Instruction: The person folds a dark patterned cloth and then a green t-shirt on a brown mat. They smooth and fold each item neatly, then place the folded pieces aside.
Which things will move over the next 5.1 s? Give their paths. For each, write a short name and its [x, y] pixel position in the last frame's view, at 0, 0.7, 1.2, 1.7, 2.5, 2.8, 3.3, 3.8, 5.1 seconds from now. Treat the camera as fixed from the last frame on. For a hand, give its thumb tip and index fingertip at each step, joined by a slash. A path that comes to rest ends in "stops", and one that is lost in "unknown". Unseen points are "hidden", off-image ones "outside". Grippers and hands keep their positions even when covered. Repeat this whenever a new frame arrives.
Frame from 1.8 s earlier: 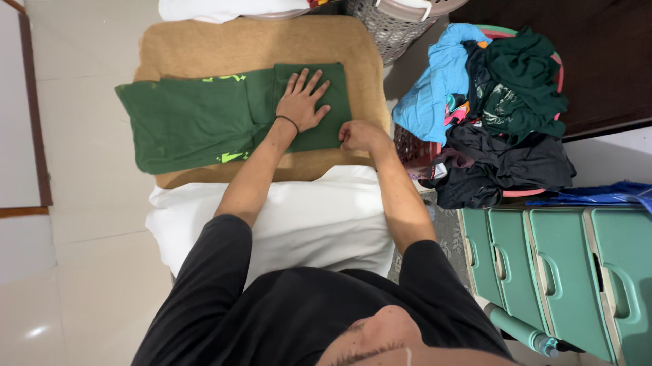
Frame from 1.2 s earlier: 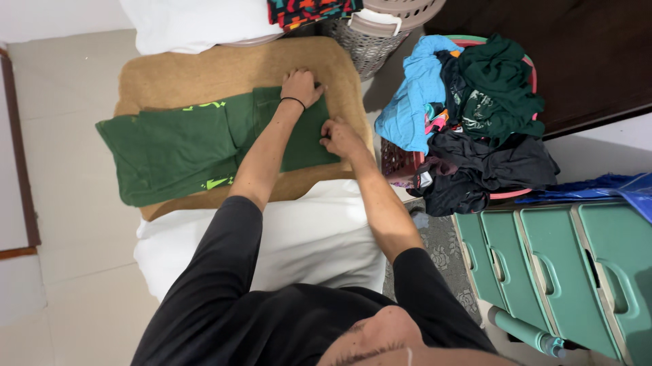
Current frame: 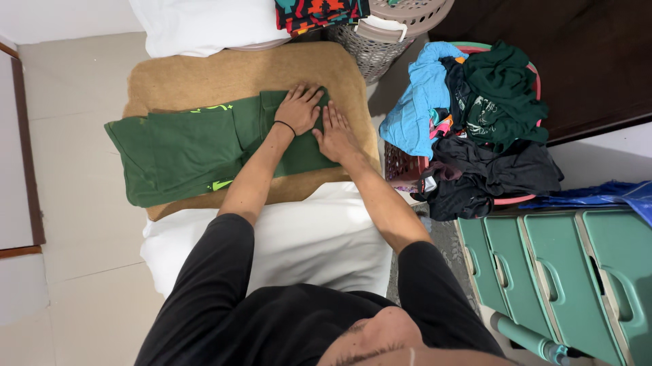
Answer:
left hand: [317, 107]/[320, 90] [327, 122]/[330, 103] [328, 119]/[328, 99] [315, 117]/[313, 99] [311, 126]/[299, 105] [313, 133]/[296, 107] stops
right hand: [316, 129]/[327, 105] [320, 154]/[330, 126] [323, 160]/[332, 155] [318, 125]/[322, 102] [315, 128]/[321, 106] [317, 120]/[319, 104] [305, 114]/[314, 95] [306, 113]/[316, 94] [309, 114]/[318, 92]

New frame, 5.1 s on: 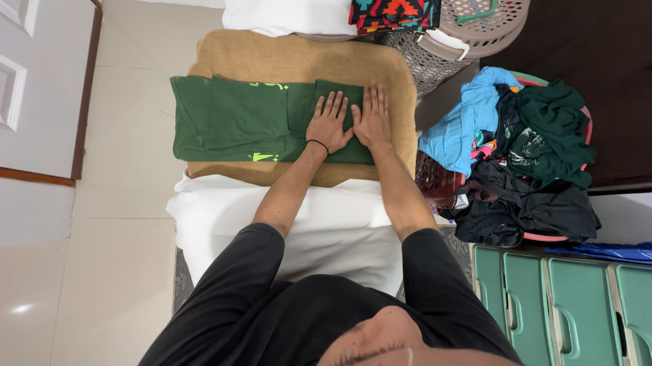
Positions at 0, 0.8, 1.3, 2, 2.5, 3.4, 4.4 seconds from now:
green t-shirt with lime print: [274, 121] [274, 121] [274, 121] [293, 123] [307, 122] [281, 118] [278, 116]
left hand: [353, 130]/[345, 98] [352, 124]/[347, 98] [352, 123]/[348, 98] [378, 119]/[372, 93] [360, 92]/[367, 89] [252, 98]/[248, 83] [232, 87]/[227, 92]
right hand: [355, 108]/[369, 88] [355, 123]/[365, 102] [361, 120]/[379, 107] [403, 109]/[399, 106] [385, 85]/[389, 68] [314, 113]/[322, 97] [311, 123]/[320, 103]

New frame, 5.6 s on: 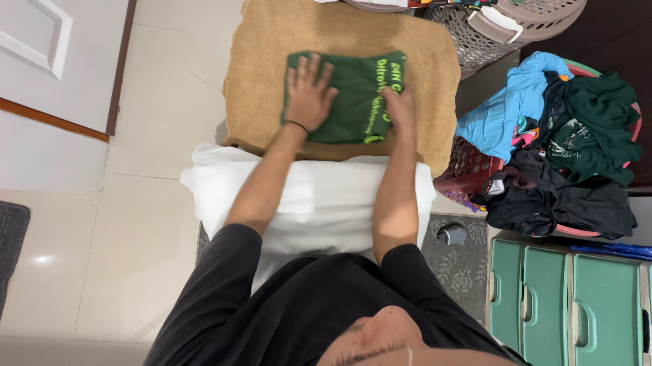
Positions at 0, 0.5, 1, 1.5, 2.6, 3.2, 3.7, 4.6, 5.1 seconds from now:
green t-shirt with lime print: [344, 99] [353, 104] [351, 99] [331, 90] [349, 102] [353, 106] [376, 84] [421, 100] [365, 88]
left hand: [334, 90]/[328, 64] [342, 94]/[335, 72] [317, 91]/[303, 86] [302, 72]/[298, 79] [321, 91]/[320, 84] [325, 91]/[325, 83] [351, 61]/[354, 32] [402, 6]/outside [342, 69]/[364, 47]
right hand: [384, 90]/[390, 84] [396, 103]/[407, 91] [393, 85]/[409, 72] [313, 119]/[312, 99] [372, 107]/[399, 85] [392, 105]/[394, 103] [430, 97]/[424, 87] [431, 98]/[418, 71] [346, 80]/[369, 40]

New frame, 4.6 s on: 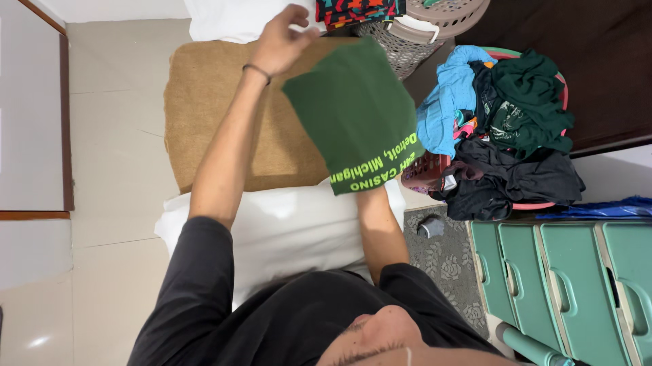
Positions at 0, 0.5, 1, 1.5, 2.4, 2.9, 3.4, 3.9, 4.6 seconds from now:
green t-shirt with lime print: [354, 114] [302, 112] [308, 135] [316, 128] [309, 123] [309, 124] [309, 121] [311, 125] [314, 131]
left hand: [315, 32]/[305, 15] [275, 99]/[293, 74] [281, 121]/[299, 104] [287, 126]/[305, 115] [274, 104]/[263, 104] [266, 103]/[264, 101] [260, 95]/[270, 92] [261, 103]/[263, 94] [285, 126]/[277, 108]
right hand: [363, 110]/[345, 87] [280, 109]/[292, 68] [332, 100]/[336, 75] [370, 114]/[358, 100] [336, 98]/[350, 90] [338, 100]/[346, 94] [347, 91]/[354, 83] [369, 114]/[356, 96] [387, 158]/[376, 160]

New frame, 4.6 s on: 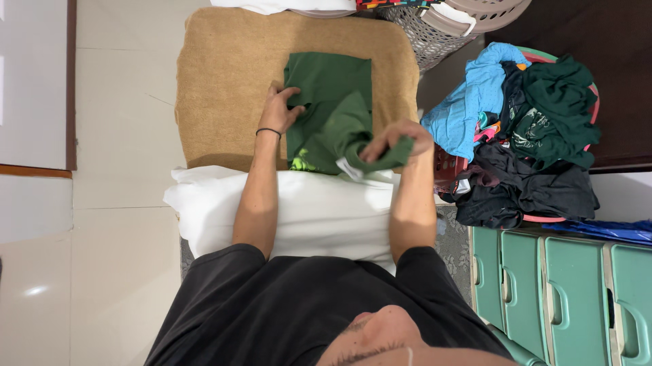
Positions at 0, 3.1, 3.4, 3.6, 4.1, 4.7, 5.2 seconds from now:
green t-shirt with lime print: [334, 118] [343, 76] [310, 82] [312, 96] [321, 95] [318, 63] [330, 69]
right hand: [408, 153]/[396, 154] [513, 42]/[513, 33] [449, 34]/[456, 21] [413, 100]/[428, 89] [456, 123]/[451, 127] [453, 102]/[457, 88] [485, 111]/[483, 99]

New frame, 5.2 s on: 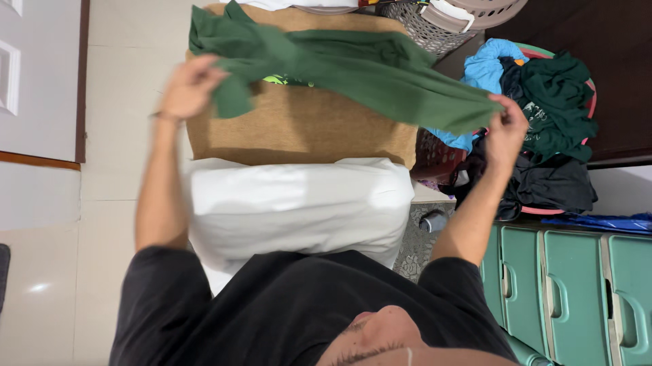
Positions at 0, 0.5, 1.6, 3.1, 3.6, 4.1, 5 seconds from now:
green t-shirt with lime print: [336, 66] [309, 107] [327, 90] hidden [308, 79] [315, 69] [309, 99]
left hand: [220, 79]/[221, 70] [141, 68]/[147, 70] [181, 139]/[171, 122] unknown
right hand: [493, 110]/[492, 98] [493, 116]/[479, 109] [500, 71]/[500, 57] unknown

